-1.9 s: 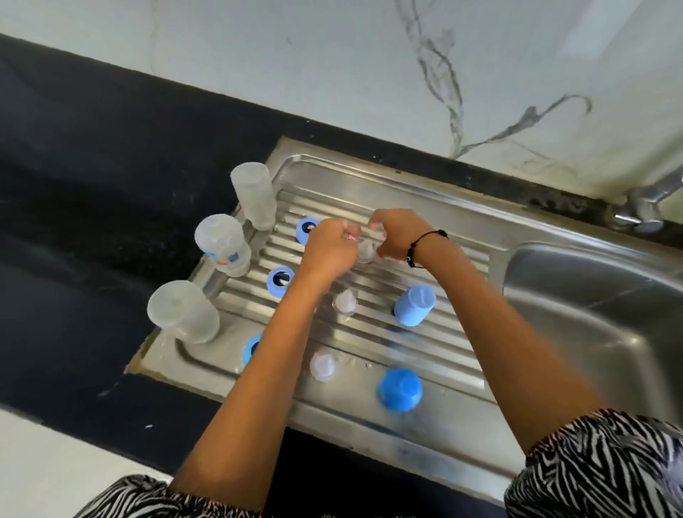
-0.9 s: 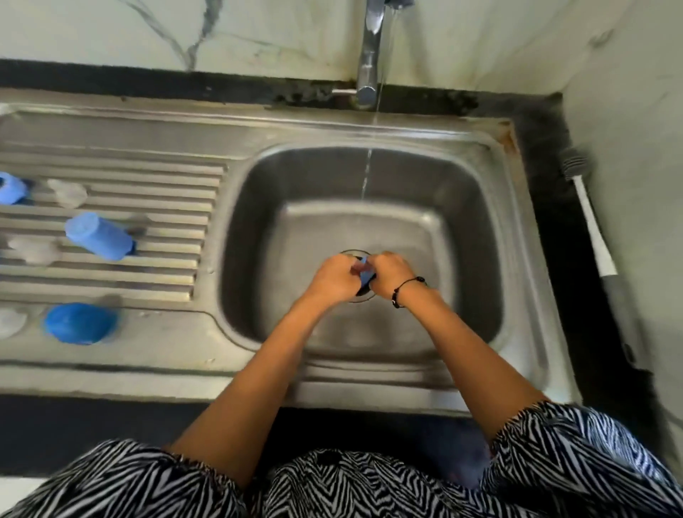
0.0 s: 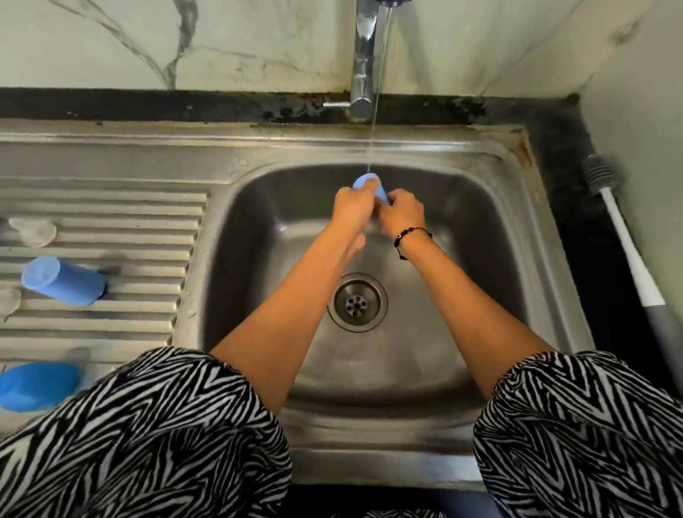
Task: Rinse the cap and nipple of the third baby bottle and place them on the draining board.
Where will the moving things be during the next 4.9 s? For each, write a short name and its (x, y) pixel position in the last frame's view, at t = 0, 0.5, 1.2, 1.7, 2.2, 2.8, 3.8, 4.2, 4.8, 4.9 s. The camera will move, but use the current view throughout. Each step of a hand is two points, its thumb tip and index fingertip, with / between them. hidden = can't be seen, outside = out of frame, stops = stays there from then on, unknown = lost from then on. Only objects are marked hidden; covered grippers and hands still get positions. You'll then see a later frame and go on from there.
light blue cylindrical bottle cap: (370, 187) (351, 148) (357, 146) (380, 135) (372, 144) (376, 158) (383, 119) (370, 129) (370, 137) (368, 139)
left hand: (373, 183)/(372, 194) (371, 135)/(353, 147) (374, 152)/(357, 146) (408, 133)/(399, 134) (403, 118)/(405, 127) (370, 107)/(384, 129) (346, 168)/(366, 176) (347, 179)/(366, 183) (359, 174)/(373, 175) (361, 180)/(378, 180)
right hand: (369, 197)/(377, 209) (373, 146)/(354, 160) (365, 179)/(352, 164) (368, 166)/(373, 167) (369, 159)/(351, 181) (351, 179)/(362, 147) (355, 149)/(382, 114) (350, 152)/(374, 116) (376, 124)/(352, 140) (364, 141)/(370, 127)

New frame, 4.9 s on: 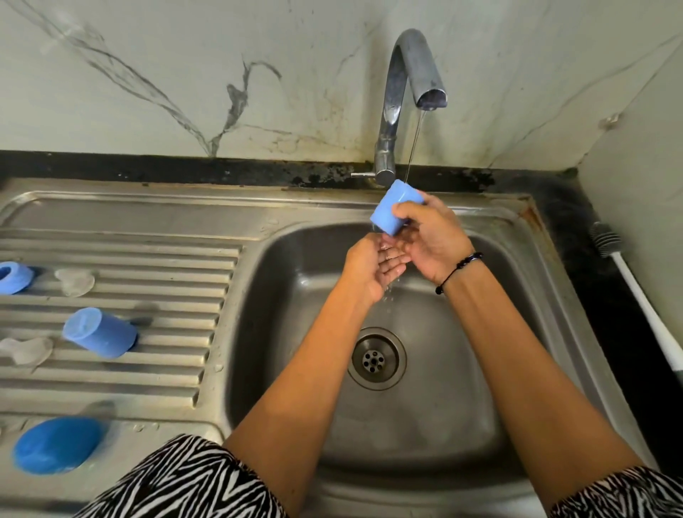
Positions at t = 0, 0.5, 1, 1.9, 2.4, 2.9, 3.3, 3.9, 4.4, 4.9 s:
light blue cylindrical bottle cap: (396, 207) (400, 192) (389, 222) (115, 249) (140, 265) stops
chrome tap lever: (363, 174) (363, 174) (363, 174) (363, 174) (363, 174) (363, 174) (363, 174) (384, 162) stops
left hand: (386, 241)/(402, 241) (378, 242)/(395, 244) (372, 248)/(386, 245) (52, 265)/(86, 249) (72, 266)/(101, 249) (218, 259)/(241, 249) (362, 254)/(378, 250) (388, 257)/(398, 259) (365, 278)/(371, 269) (201, 408)/(216, 340)
right hand: (392, 209)/(396, 196) (385, 209)/(401, 176) (383, 216)/(391, 211) (73, 245)/(128, 223) (115, 278)/(148, 239) (291, 265)/(282, 260) (424, 215)/(407, 212) (381, 181)/(371, 165) (384, 269)/(368, 254) (229, 394)/(216, 349)

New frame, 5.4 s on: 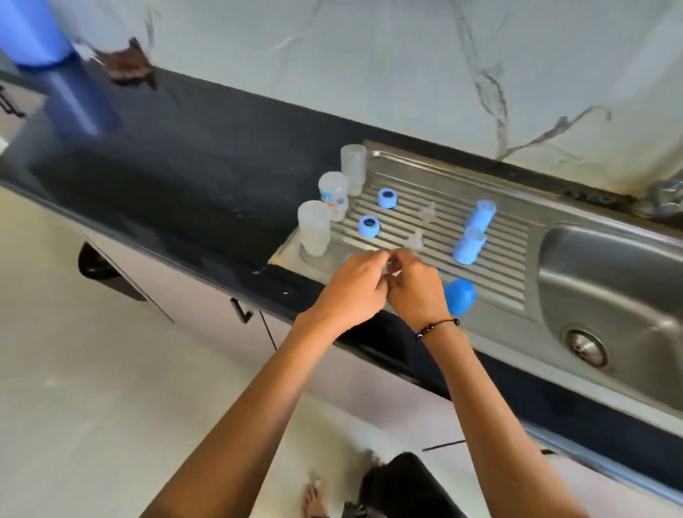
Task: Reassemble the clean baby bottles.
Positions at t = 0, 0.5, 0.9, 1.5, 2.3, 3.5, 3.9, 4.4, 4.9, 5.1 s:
plain clear baby bottle: (314, 228) (318, 222) (348, 113) (359, 79) (358, 212) (336, 232) stops
turquoise screw ring: (350, 265) (346, 263) (387, 170) (470, 176) (383, 223) (402, 200) (399, 182) (404, 182) (406, 184) (409, 187)
clear silicone nipple: (400, 278) (400, 278) (400, 278) (400, 278) (400, 278) (400, 278) (410, 257) (461, 224) (425, 178) (415, 185)
left hand: (383, 274)/(396, 250) (329, 217)/(332, 197) (350, 82)/(351, 81) (391, 55)/(392, 61) (352, 237)/(375, 206) (399, 206)/(423, 184) (403, 192)/(416, 169) (407, 196)/(419, 171) (414, 203)/(425, 175) (413, 207)/(429, 175)
right hand: (390, 274)/(385, 257) (353, 259)/(349, 250) (384, 167)/(378, 157) (451, 154)/(461, 157) (381, 221)/(385, 205) (418, 199)/(410, 202) (413, 247)/(417, 255) (458, 216)/(466, 218) (415, 184)/(416, 176) (407, 188)/(410, 179)

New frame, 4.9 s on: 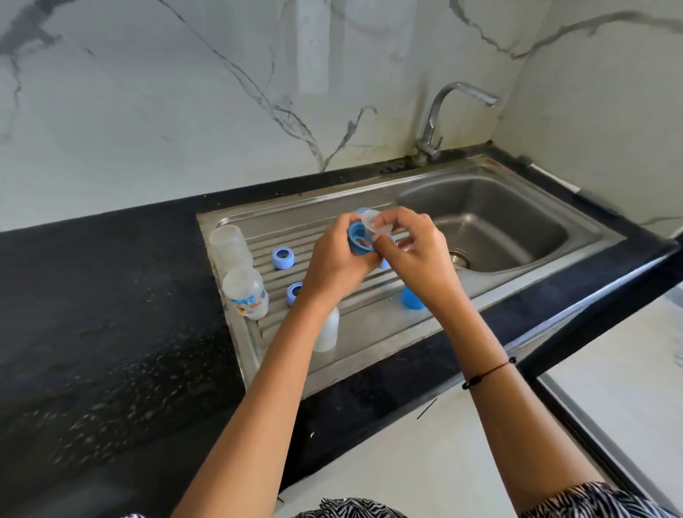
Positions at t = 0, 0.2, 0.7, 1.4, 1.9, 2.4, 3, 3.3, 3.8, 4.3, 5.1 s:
plain clear baby bottle: (327, 330) (327, 330) (327, 330) (327, 330) (327, 330) (327, 330) (327, 330) (327, 330) (327, 330) (314, 326) (328, 299)
turquoise screw ring: (361, 238) (364, 239) (370, 240) (352, 232) (344, 229) (341, 244) (341, 246) (341, 244) (331, 257) (320, 302) (336, 260)
clear silicone nipple: (375, 223) (370, 235) (371, 236) (351, 244) (355, 235) (350, 246) (354, 246) (349, 244) (346, 255) (328, 292) (347, 240)
left hand: (387, 250)/(374, 221) (389, 254)/(373, 219) (395, 243)/(371, 224) (344, 217)/(351, 234) (349, 218)/(362, 229) (330, 225)/(348, 233) (334, 227)/(346, 233) (327, 229)/(341, 232) (313, 240)/(327, 248) (335, 330)/(323, 285) (354, 290)/(321, 236)
right hand: (375, 234)/(372, 227) (374, 241)/(367, 232) (365, 271)/(360, 264) (355, 254)/(355, 272) (355, 233)/(356, 232) (354, 244)/(351, 239) (347, 246)/(349, 233) (350, 244)/(350, 241) (319, 272)/(329, 239) (312, 311)/(311, 287) (340, 267)/(349, 249)

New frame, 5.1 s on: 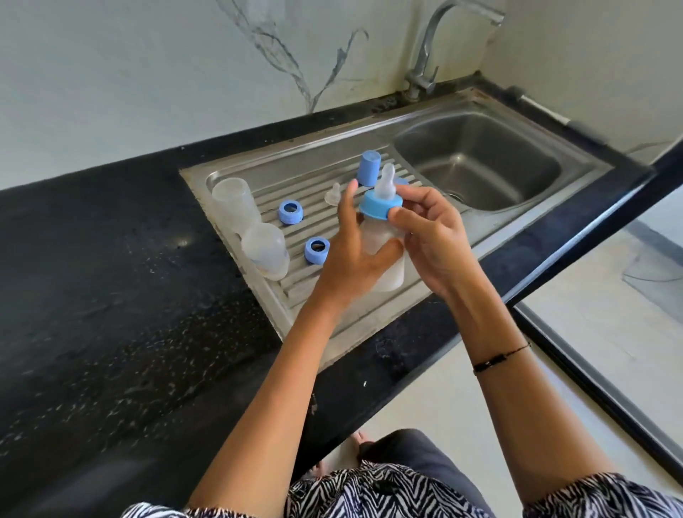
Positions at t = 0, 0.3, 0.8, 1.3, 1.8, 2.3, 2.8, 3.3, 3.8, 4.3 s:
plain clear baby bottle: (382, 248) (399, 230) (433, 219) (439, 210) (448, 210) (461, 199) (452, 199) (474, 213) (444, 225) (444, 201)
turquoise screw ring: (380, 205) (404, 201) (419, 190) (422, 181) (428, 180) (435, 172) (433, 172) (450, 186) (423, 197) (432, 175)
clear silicone nipple: (385, 183) (416, 183) (430, 168) (431, 159) (436, 162) (445, 153) (444, 154) (469, 171) (429, 179) (440, 156)
dark blue dome cap: (441, 241) (441, 241) (441, 241) (441, 241) (441, 241) (441, 241) (441, 241) (441, 241) (447, 236) (490, 143)
left hand: (401, 236)/(355, 181) (420, 233)/(385, 169) (443, 219)/(408, 170) (446, 210)/(414, 175) (450, 209)/(410, 167) (465, 198)/(425, 152) (457, 201)/(410, 159) (471, 215)/(435, 170) (438, 216)/(410, 186) (445, 195)/(418, 162)
right hand: (388, 212)/(391, 193) (382, 203)/(396, 194) (420, 181)/(412, 179) (433, 168)/(414, 160) (432, 184)/(422, 176) (443, 164)/(422, 170) (438, 162)/(418, 176) (445, 174)/(437, 190) (439, 240)/(426, 221) (475, 156)/(464, 158)

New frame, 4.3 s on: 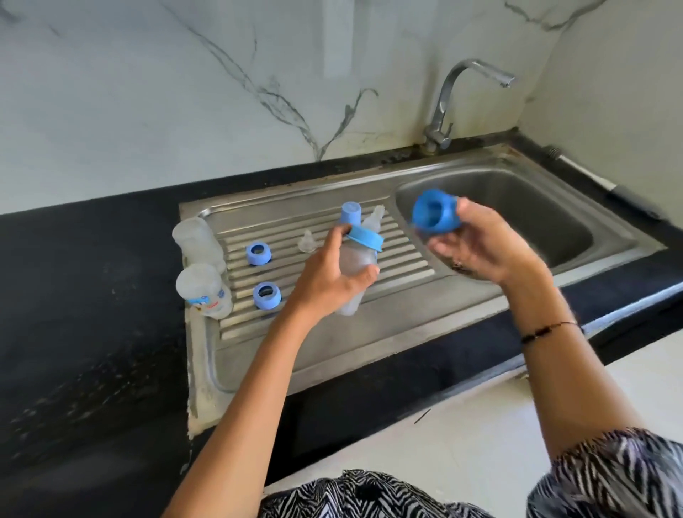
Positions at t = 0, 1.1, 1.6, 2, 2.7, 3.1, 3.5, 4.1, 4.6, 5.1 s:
plain clear baby bottle: (355, 269) (361, 270) (365, 269) (348, 230) (333, 176) stops
turquoise screw ring: (365, 238) (374, 252) (371, 257) (350, 211) hidden hidden hidden hidden hidden hidden
dark blue dome cap: (435, 211) (391, 239) (384, 243) (353, 193) (333, 151) stops
printed clear baby bottle: (205, 290) (205, 290) (205, 290) (205, 290) (205, 290) (205, 290) (205, 290) (213, 281) (187, 189) (246, 224)
periwinkle blue screw ring: (267, 296) (267, 296) (267, 296) (267, 296) (267, 296) (267, 296) (267, 296) (261, 295) (268, 206) (321, 205)
left hand: (374, 261)/(355, 223) (385, 276)/(371, 226) (374, 271)/(363, 228) (375, 242)/(343, 195) (326, 176)/(324, 160) (327, 182)/(322, 163) (307, 195)/(298, 170) (208, 281)/(199, 247) (156, 171)/(160, 165) (220, 192)/(230, 212)
right hand: (427, 222)/(418, 222) (403, 258)/(378, 227) (359, 235)/(377, 244) (345, 228)/(345, 212) (331, 173)/(338, 154) (329, 176)/(338, 162) (333, 173)/(341, 161) (257, 290)/(248, 272) (238, 190)/(257, 205) (311, 214)/(310, 209)

